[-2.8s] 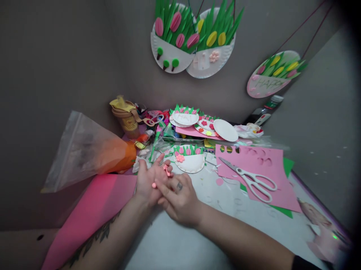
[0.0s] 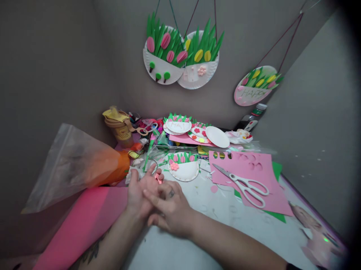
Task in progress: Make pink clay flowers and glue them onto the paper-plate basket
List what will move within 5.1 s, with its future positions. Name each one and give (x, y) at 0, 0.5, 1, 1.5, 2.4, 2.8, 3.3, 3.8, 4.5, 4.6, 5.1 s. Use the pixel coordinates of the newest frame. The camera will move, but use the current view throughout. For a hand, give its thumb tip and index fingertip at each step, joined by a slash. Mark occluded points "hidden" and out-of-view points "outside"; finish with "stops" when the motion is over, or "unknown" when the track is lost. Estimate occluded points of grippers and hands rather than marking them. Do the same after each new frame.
small pink clay ball: hidden hidden (148, 191) (150, 191) (147, 192) (146, 193) (145, 196) (147, 195) (144, 197) (148, 194) (150, 192)
right hand: (146, 224)/(147, 190) (146, 224)/(146, 190) (147, 225)/(147, 190) (146, 225)/(148, 190) (143, 233)/(147, 191) (142, 235)/(146, 193) (146, 228)/(146, 194) (146, 225)/(147, 193) (148, 221)/(146, 195) (153, 208)/(148, 192) (156, 206)/(149, 193)

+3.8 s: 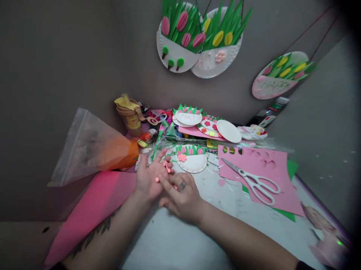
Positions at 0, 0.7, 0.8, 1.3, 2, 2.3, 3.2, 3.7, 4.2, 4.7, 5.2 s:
small pink clay ball: (157, 180) (153, 182) (157, 180) (159, 178) (156, 179) (155, 180) (170, 182) (178, 183) stops
pink clay lump: (167, 167) (164, 166) (166, 167) (167, 167) (167, 166) (166, 166) (167, 168) (161, 170) stops
left hand: (146, 153)/(167, 150) (145, 154)/(162, 152) (146, 154)/(164, 152) (147, 154)/(164, 152) (143, 152)/(164, 149) (144, 152)/(164, 150) (146, 154)/(165, 153) (159, 153)/(165, 155) stops
right hand: (156, 206)/(157, 179) (157, 203)/(156, 180) (162, 193)/(158, 178) (165, 191)/(159, 179) (162, 197)/(157, 177) (160, 198)/(156, 179) (171, 183)/(166, 177) (177, 183)/(176, 182) (180, 177)/(176, 181) stops

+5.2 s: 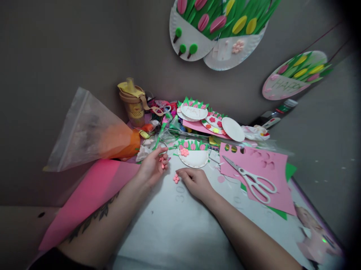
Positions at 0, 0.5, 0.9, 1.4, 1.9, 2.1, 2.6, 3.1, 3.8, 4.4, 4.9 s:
pink clay lump: (163, 164) (168, 163) (180, 175) (186, 169) (182, 169) (175, 164) (184, 168) (186, 170) (176, 173) (189, 171) (183, 170)
left hand: (162, 147)/(167, 149) (168, 151)/(170, 149) (174, 152)/(185, 156) (187, 167)/(185, 169) (186, 163)/(181, 163) (177, 156)/(177, 155) (187, 164)/(186, 162) (189, 167)/(186, 161) (179, 159)/(183, 158) (190, 171)/(188, 180) (185, 162)/(188, 170)
right hand: (181, 171)/(175, 177) (186, 176)/(183, 169) (186, 172)/(181, 169) (187, 171)/(186, 165) (195, 168)/(194, 169) (199, 166)/(196, 166) (192, 169)/(189, 167) (192, 168)/(189, 167) (188, 176)/(184, 176) (189, 176)/(188, 164) (197, 173)/(190, 172)

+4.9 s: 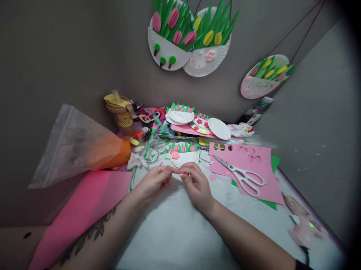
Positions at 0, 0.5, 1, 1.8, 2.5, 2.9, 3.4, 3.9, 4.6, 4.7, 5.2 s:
pink clay lump: (171, 173) (170, 174) (168, 175) (169, 171) (172, 172) (167, 168) (165, 165) (164, 166) (173, 174) (171, 172) (158, 162)
small pink clay ball: hidden hidden hidden hidden hidden hidden hidden hidden (177, 175) (178, 174) (170, 179)
left hand: (172, 165)/(178, 172) (160, 156)/(166, 157) (173, 168)/(173, 173) (171, 163)/(170, 175) (173, 165)/(175, 169) (170, 161)/(170, 167) (166, 157)/(168, 166) (165, 158)/(166, 168) (175, 168)/(177, 165) (170, 163)/(174, 164) (157, 155)/(159, 154)
right hand: (184, 174)/(178, 174) (174, 178)/(171, 177) (176, 176)/(175, 175) (177, 182)/(178, 171) (180, 181)/(181, 171) (180, 181)/(182, 170) (181, 180)/(181, 170) (181, 179)/(181, 170) (178, 176)/(174, 171) (179, 175)/(175, 170) (173, 180)/(168, 179)

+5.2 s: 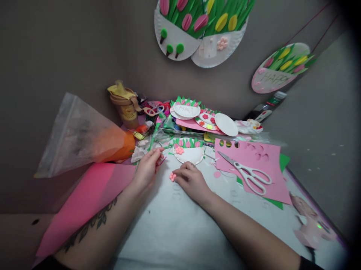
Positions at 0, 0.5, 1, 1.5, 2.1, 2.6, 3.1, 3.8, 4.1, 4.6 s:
pink clay lump: (162, 157) (171, 168) (166, 163) (170, 166) (165, 162) (166, 162) (169, 166) (164, 162) (166, 163) (169, 167)
small pink clay ball: (174, 175) (164, 177) (161, 172) (162, 172) (158, 175) (158, 175) (158, 173) (157, 172) (157, 173) (160, 173)
left hand: (161, 150)/(164, 150) (151, 153)/(171, 153) (143, 149)/(163, 148) (145, 150)/(167, 150) (141, 149)/(164, 147) (140, 149)/(163, 147) (148, 150)/(167, 150) (143, 149)/(164, 146) (145, 149)/(166, 147) (149, 150)/(168, 150)
right hand: (177, 176)/(172, 175) (166, 190)/(161, 174) (159, 199)/(159, 171) (159, 202)/(160, 171) (157, 207)/(157, 174) (152, 210)/(157, 175) (157, 198)/(159, 172) (159, 194)/(156, 174) (158, 196)/(158, 172) (158, 202)/(160, 172)

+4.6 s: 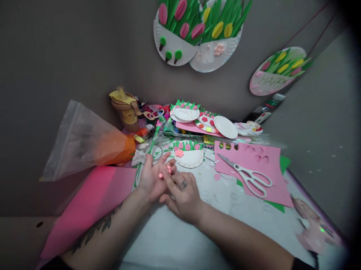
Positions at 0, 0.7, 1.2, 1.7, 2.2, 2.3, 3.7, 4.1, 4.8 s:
right hand: (159, 205)/(160, 175) (155, 205)/(157, 176) (156, 201)/(157, 174) (161, 196)/(162, 169) (159, 201)/(160, 171) (158, 205)/(159, 172) (157, 211)/(157, 177) (155, 216)/(155, 179) (154, 211)/(156, 178)

